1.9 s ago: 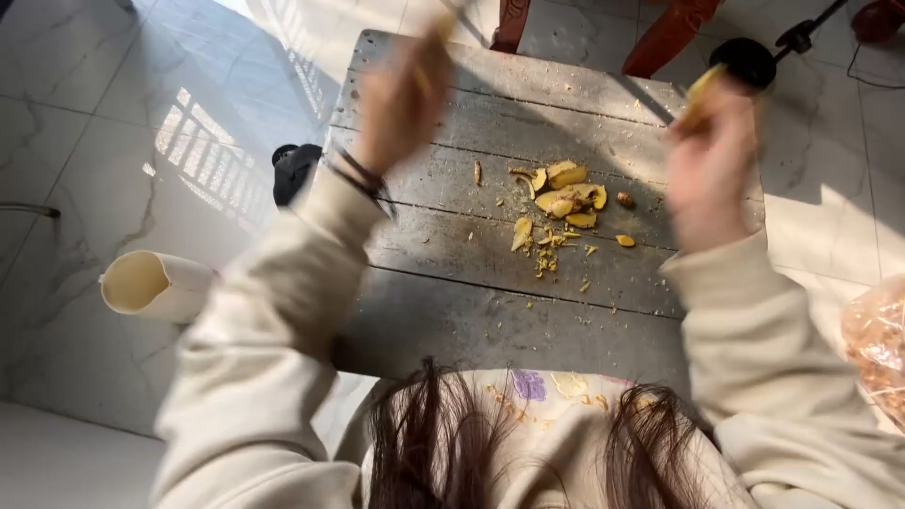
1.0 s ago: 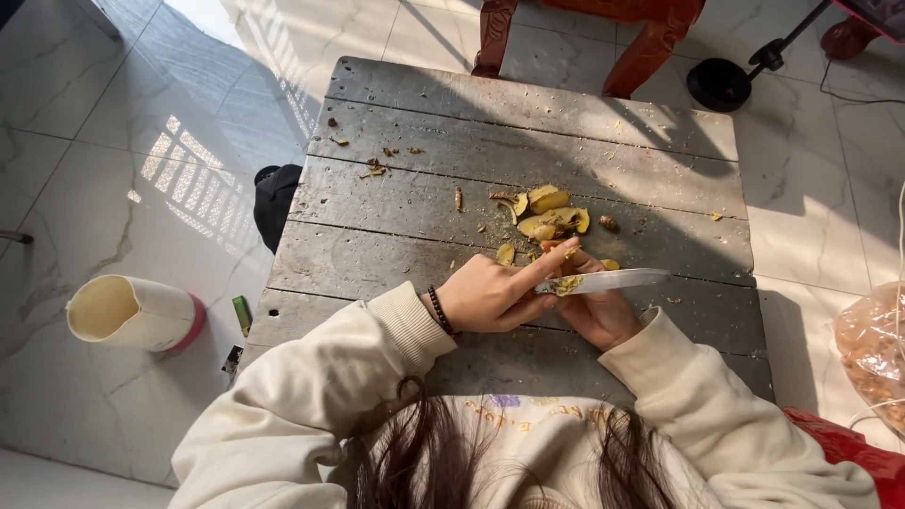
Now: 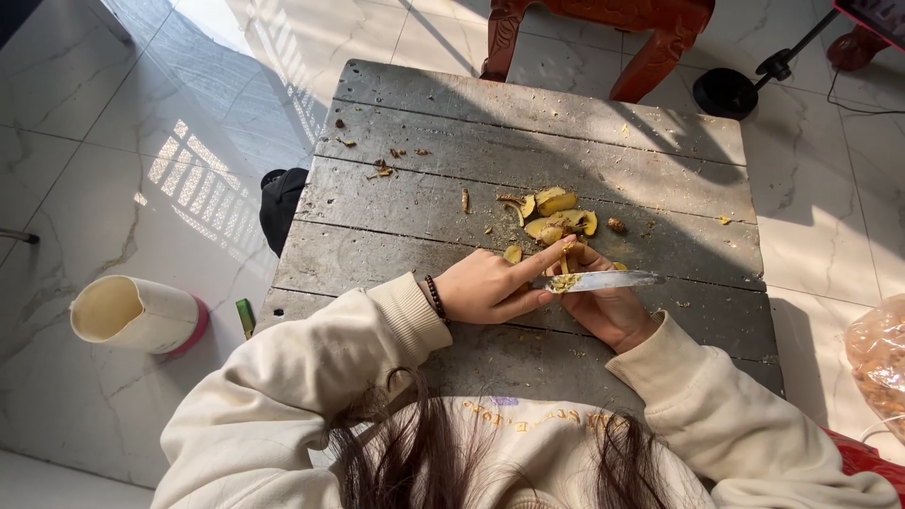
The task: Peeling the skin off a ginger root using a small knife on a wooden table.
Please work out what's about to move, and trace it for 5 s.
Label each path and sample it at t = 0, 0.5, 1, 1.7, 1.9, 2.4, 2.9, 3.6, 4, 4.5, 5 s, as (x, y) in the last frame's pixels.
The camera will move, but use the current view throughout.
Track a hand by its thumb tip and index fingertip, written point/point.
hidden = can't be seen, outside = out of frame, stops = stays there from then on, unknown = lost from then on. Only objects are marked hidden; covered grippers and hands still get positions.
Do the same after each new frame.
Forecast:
small knife: (580, 283) (573, 279) (573, 275) stops
thin piece of ginger root: (564, 263) (561, 262) (561, 263) (559, 263) (559, 264) (557, 265) (559, 281) stops

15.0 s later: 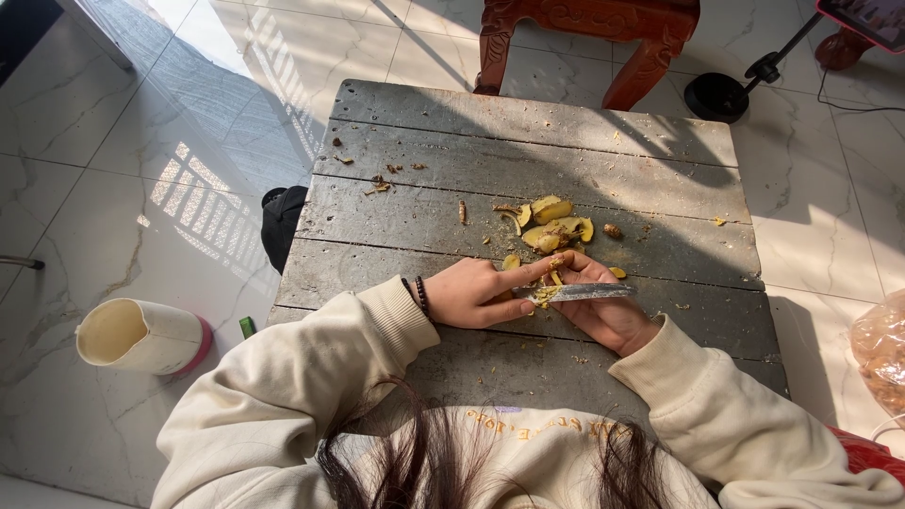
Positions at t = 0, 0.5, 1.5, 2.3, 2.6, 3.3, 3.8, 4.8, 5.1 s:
right hand: (561, 266)/(560, 264) (560, 267)/(558, 264) (560, 269)/(556, 264) (562, 273)/(556, 263) (562, 276)/(554, 262) (563, 274)/(557, 259) (568, 279)/(558, 254) (563, 276)/(552, 245) (561, 278)/(552, 247)

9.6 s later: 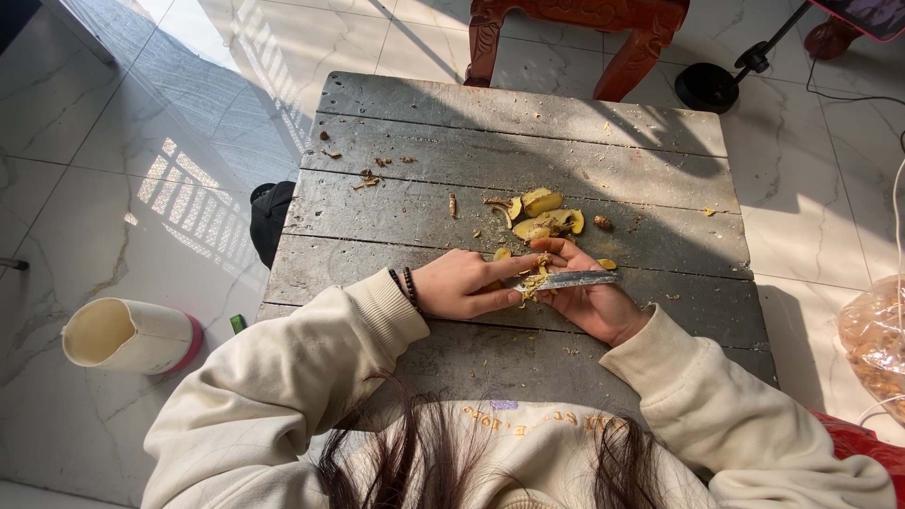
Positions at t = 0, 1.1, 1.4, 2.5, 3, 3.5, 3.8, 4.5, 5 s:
thin piece of ginger root: (543, 271) (544, 272) (544, 272) (543, 270) (544, 271) (543, 271) (543, 270) (553, 287) (553, 287)

